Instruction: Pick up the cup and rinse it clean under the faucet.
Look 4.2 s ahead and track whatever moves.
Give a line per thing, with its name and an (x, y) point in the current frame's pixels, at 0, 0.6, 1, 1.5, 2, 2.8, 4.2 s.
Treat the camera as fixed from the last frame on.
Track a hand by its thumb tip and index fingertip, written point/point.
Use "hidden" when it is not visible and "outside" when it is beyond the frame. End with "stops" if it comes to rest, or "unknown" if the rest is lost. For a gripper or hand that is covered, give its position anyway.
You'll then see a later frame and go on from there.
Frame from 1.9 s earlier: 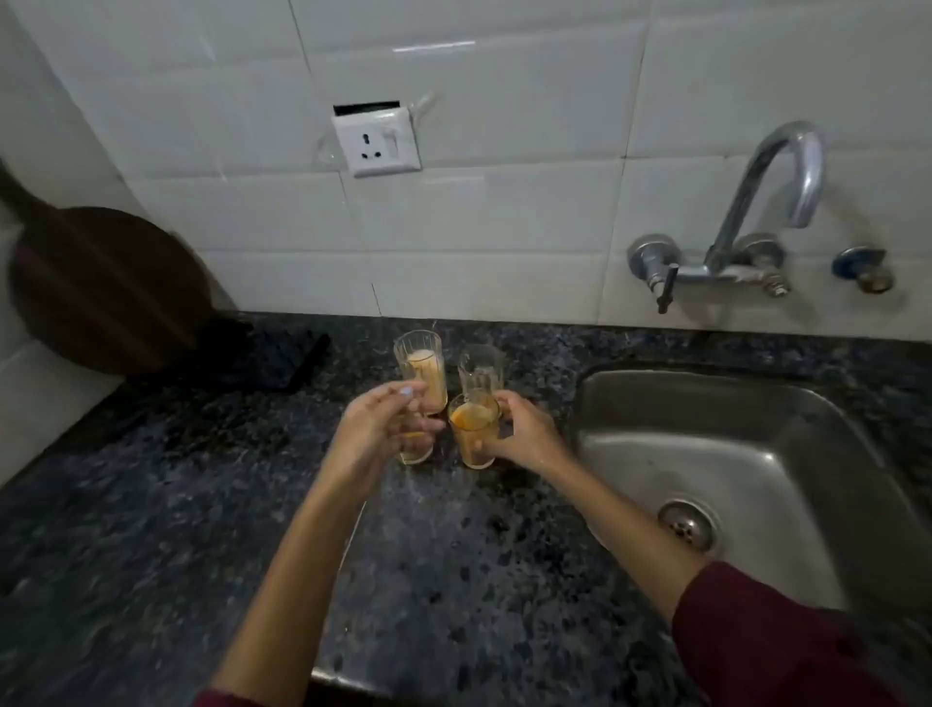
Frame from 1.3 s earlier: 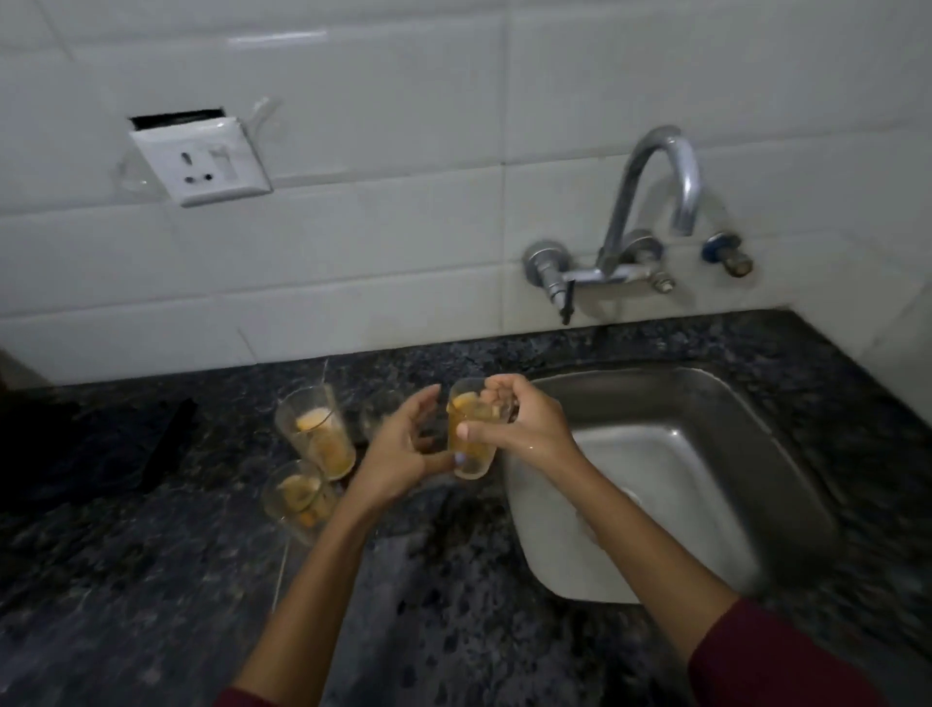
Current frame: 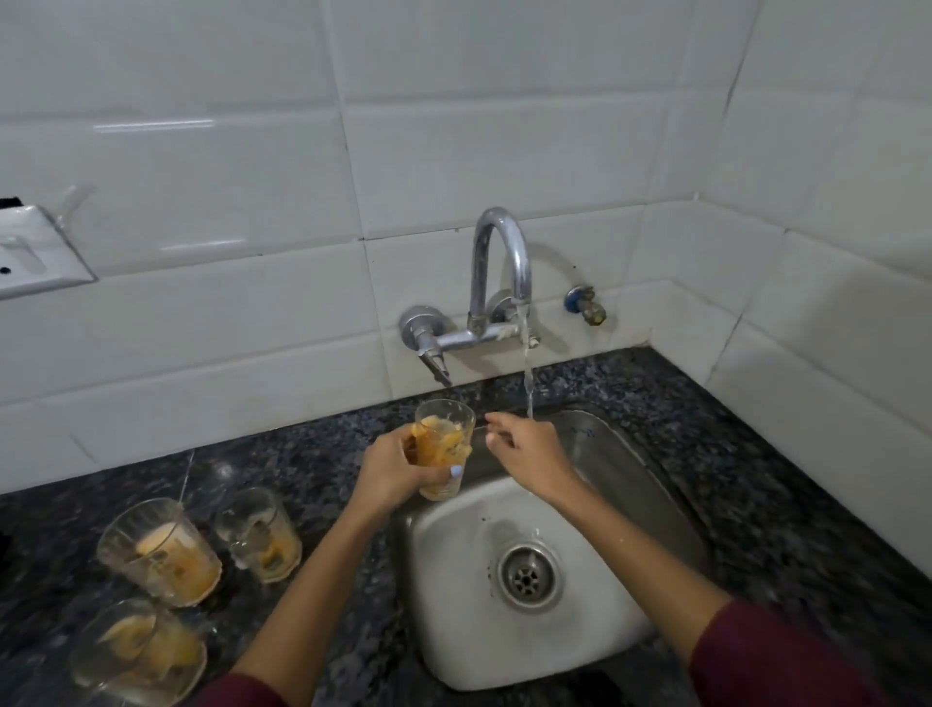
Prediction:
small ribbed clear glass: (441, 449) (487, 419) (490, 435) (489, 433) (491, 436) (500, 433) (499, 473)
left hand: (463, 474)/(442, 436) (505, 431)/(480, 397) (477, 414)/(496, 425) (470, 409)/(478, 413) (481, 406)/(494, 418) (481, 396)/(488, 411) (485, 425)/(471, 440)
right hand: (487, 434)/(487, 413) (495, 416)/(489, 416) (509, 450)/(496, 446) (504, 455)/(482, 441) (503, 446)/(489, 431) (520, 459)/(480, 441) (512, 492)/(503, 492)

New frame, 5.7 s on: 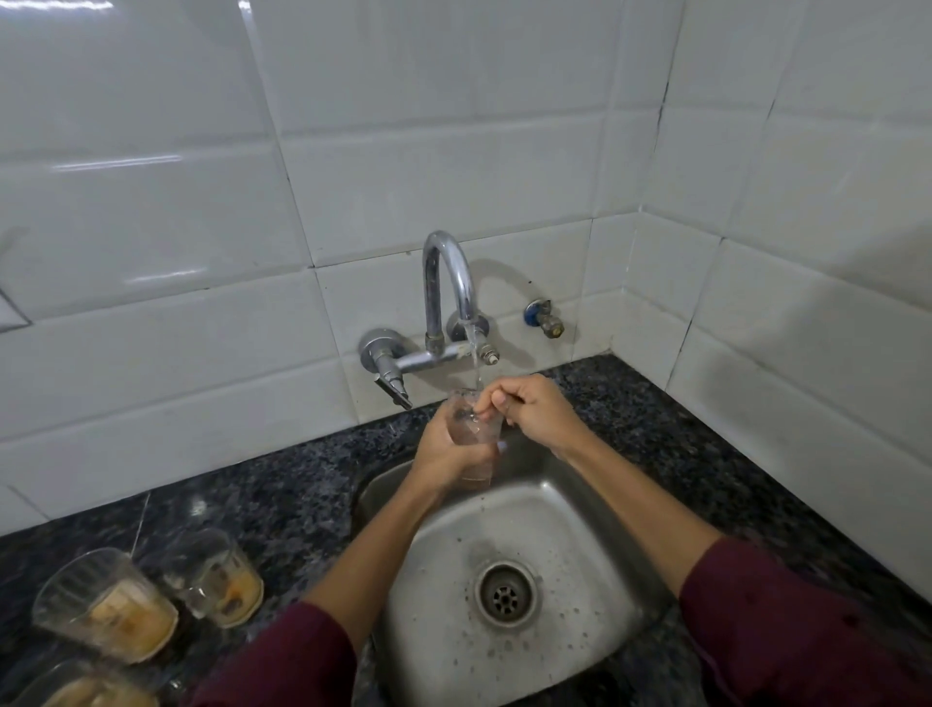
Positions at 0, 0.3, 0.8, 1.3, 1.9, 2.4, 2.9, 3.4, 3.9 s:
small ribbed clear glass: (473, 437) (476, 433) (471, 421) (473, 423) (473, 443) (473, 521) (479, 470) (474, 456) (484, 435)
left hand: (507, 448)/(479, 405) (512, 446)/(472, 398) (511, 430)/(460, 386) (501, 437)/(460, 388) (501, 446)/(469, 402) (474, 474)/(478, 490) (472, 432)/(475, 446) (463, 431)/(475, 437) (458, 416)/(474, 418)
right hand: (491, 396)/(477, 406) (486, 394)/(470, 406) (480, 397)/(464, 407) (484, 394)/(469, 407) (488, 399)/(474, 414) (486, 483)/(478, 478) (478, 511)/(466, 415) (488, 500)/(467, 405) (478, 486)/(468, 410)

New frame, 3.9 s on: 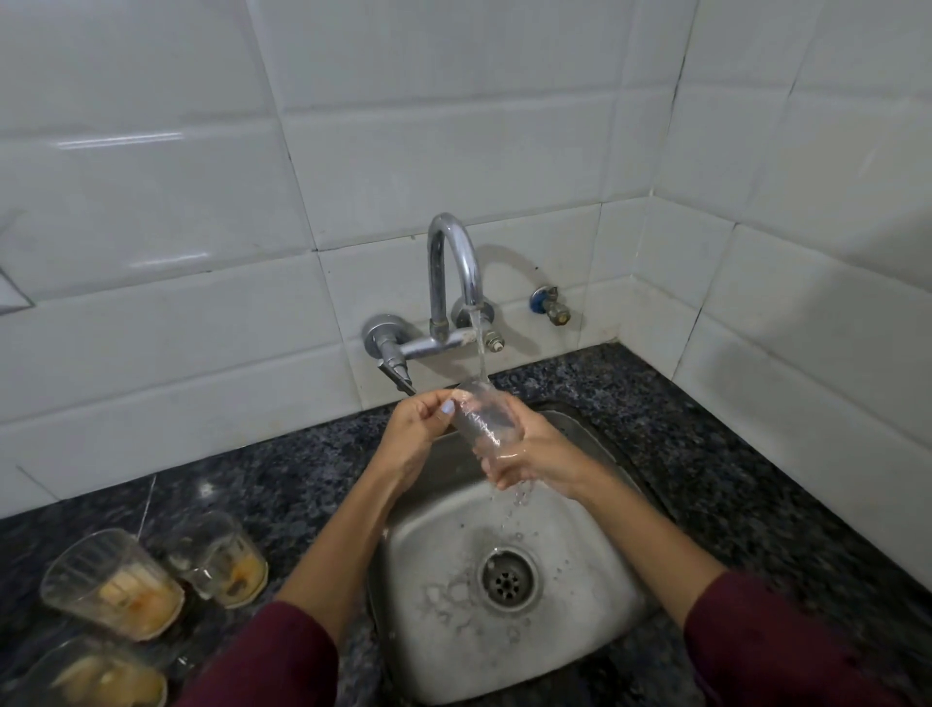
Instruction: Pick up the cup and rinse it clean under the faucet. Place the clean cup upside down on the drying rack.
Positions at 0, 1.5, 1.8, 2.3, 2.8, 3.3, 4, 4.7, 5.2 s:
small ribbed clear glass: (488, 423) (513, 437) (511, 451) (496, 458) (426, 450) outside outside outside outside
faceted clear glass tumbler: (96, 676) (96, 676) (96, 676) (96, 676) (96, 676) (96, 676) (96, 676) (96, 676) (166, 676)
left hand: (462, 403)/(478, 405) (404, 380)/(385, 373) (400, 393)/(389, 383) (521, 493)/(492, 450) (446, 488)/(407, 436) outside outside outside/(31, 659) outside/(148, 627)
right hand: (481, 474)/(472, 397) (526, 469)/(526, 412) (521, 472)/(505, 422) (478, 478)/(476, 380) (404, 464)/(420, 420) outside outside outside (261, 515)/(243, 502)

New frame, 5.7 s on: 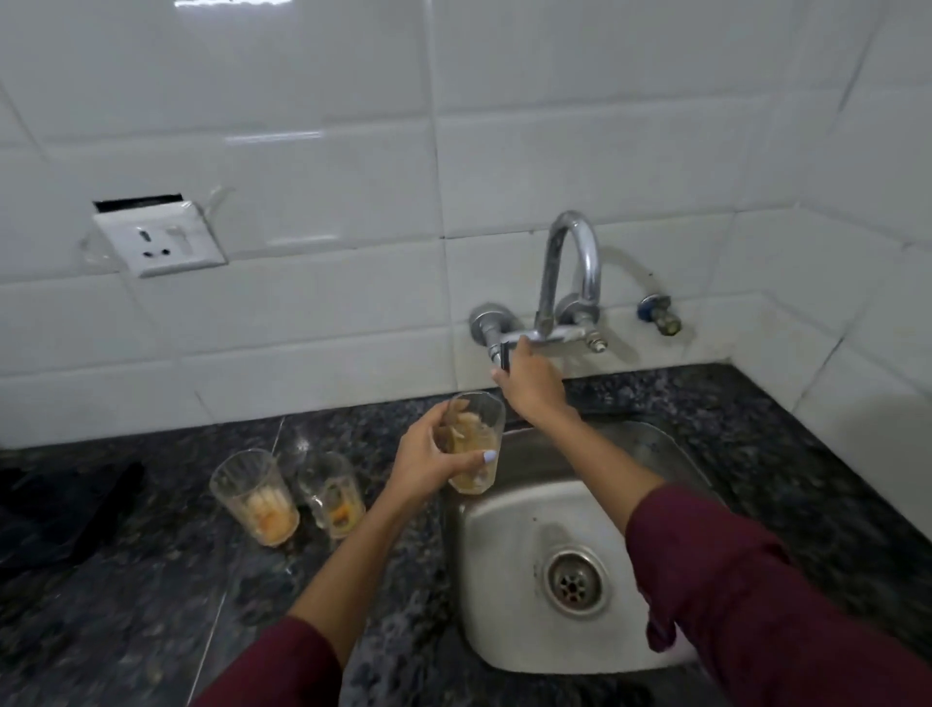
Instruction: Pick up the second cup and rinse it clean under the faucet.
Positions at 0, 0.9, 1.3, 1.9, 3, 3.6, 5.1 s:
faceted clear glass tumbler: (472, 442) (533, 459) (540, 418) (535, 428) (548, 415) (549, 414) (554, 526)
left hand: (497, 458)/(471, 408) (556, 474)/(548, 431) (520, 403)/(526, 405) (517, 400)/(532, 410) (536, 388)/(543, 397) (532, 385)/(544, 398) (558, 488)/(576, 544)
right hand: (496, 367)/(521, 344) (550, 460)/(543, 452) (562, 421)/(546, 412) (559, 452)/(539, 439) (560, 435)/(540, 418) (564, 440)/(537, 415) (575, 500)/(572, 502)

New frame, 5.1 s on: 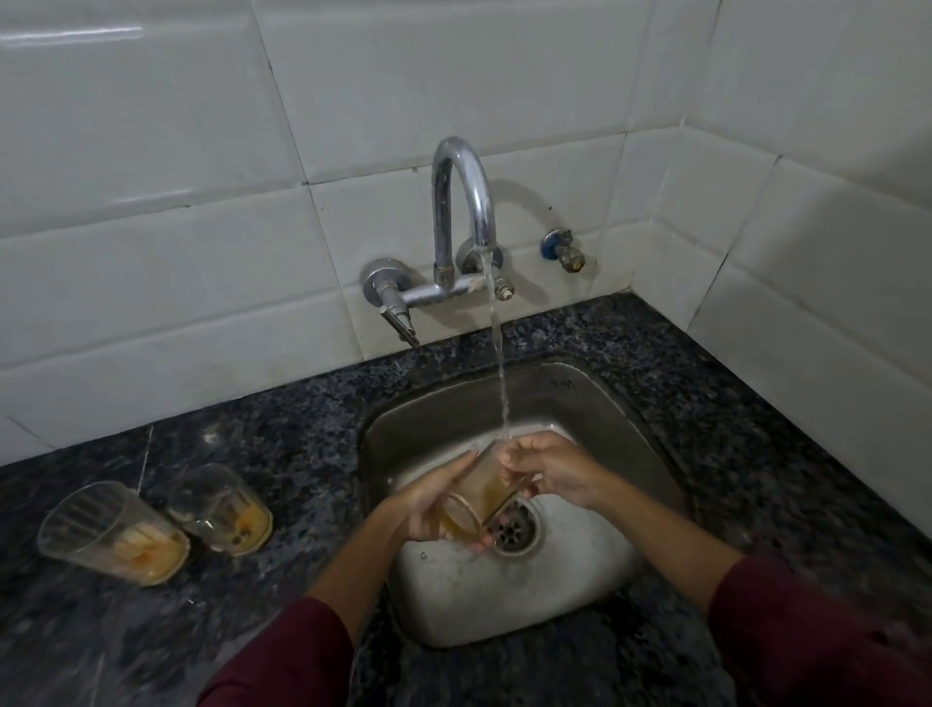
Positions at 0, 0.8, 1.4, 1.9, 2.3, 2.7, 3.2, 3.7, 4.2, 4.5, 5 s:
faceted clear glass tumbler: (481, 490) (485, 430) (485, 421) (482, 411) (488, 403) (486, 404) (481, 417) (488, 486) (502, 436) (502, 437) (496, 425)
left hand: (480, 450)/(505, 502) (512, 448)/(497, 412) (516, 434)/(486, 389) (512, 411)/(502, 376) (518, 404)/(489, 359) (520, 413)/(477, 361) (515, 426)/(475, 362) (498, 431)/(498, 457) (485, 405)/(489, 403) (486, 421)/(487, 422) (493, 416)/(490, 418)
right hand: (499, 460)/(495, 463) (496, 378)/(486, 406) (503, 383)/(491, 401) (504, 358)/(491, 382) (506, 355)/(490, 374) (501, 369)/(492, 387) (486, 372)/(482, 394) (502, 431)/(487, 428) (488, 486)/(505, 387) (495, 490)/(494, 381) (501, 475)/(480, 374)

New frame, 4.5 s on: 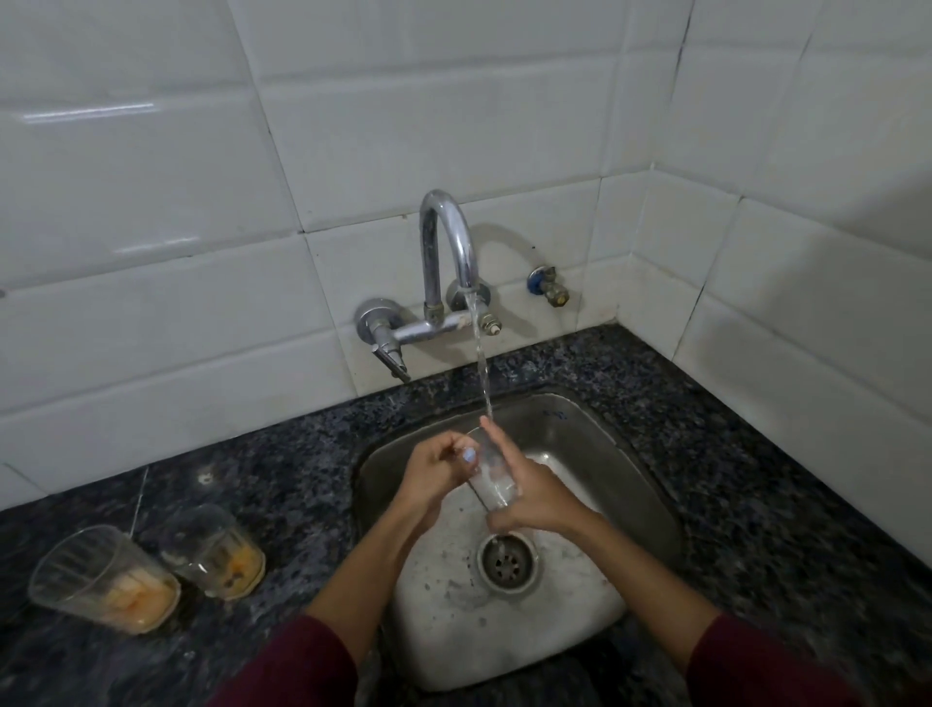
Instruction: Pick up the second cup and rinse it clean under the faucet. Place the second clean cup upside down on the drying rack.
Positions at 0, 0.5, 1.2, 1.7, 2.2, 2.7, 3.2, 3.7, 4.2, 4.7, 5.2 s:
faceted clear glass tumbler: (492, 469) (486, 458) (479, 455) (473, 455) (492, 421) (531, 458) (524, 472) (505, 479) (276, 453) outside outside
left hand: (477, 454)/(478, 456) (483, 449)/(480, 451) (470, 437)/(475, 435) (479, 434)/(479, 370) (456, 450)/(414, 393) (398, 399)/(374, 367) (399, 367)/(387, 368) (522, 536)/(500, 456) (290, 485)/(254, 444) outside outside
right hand: (486, 523)/(483, 415) (492, 508)/(468, 408) (483, 500)/(463, 400) (461, 494)/(454, 445) (486, 467)/(495, 399) (535, 478)/(528, 420) (529, 489)/(508, 432) (492, 499)/(491, 408) (239, 477)/(262, 411) outside outside

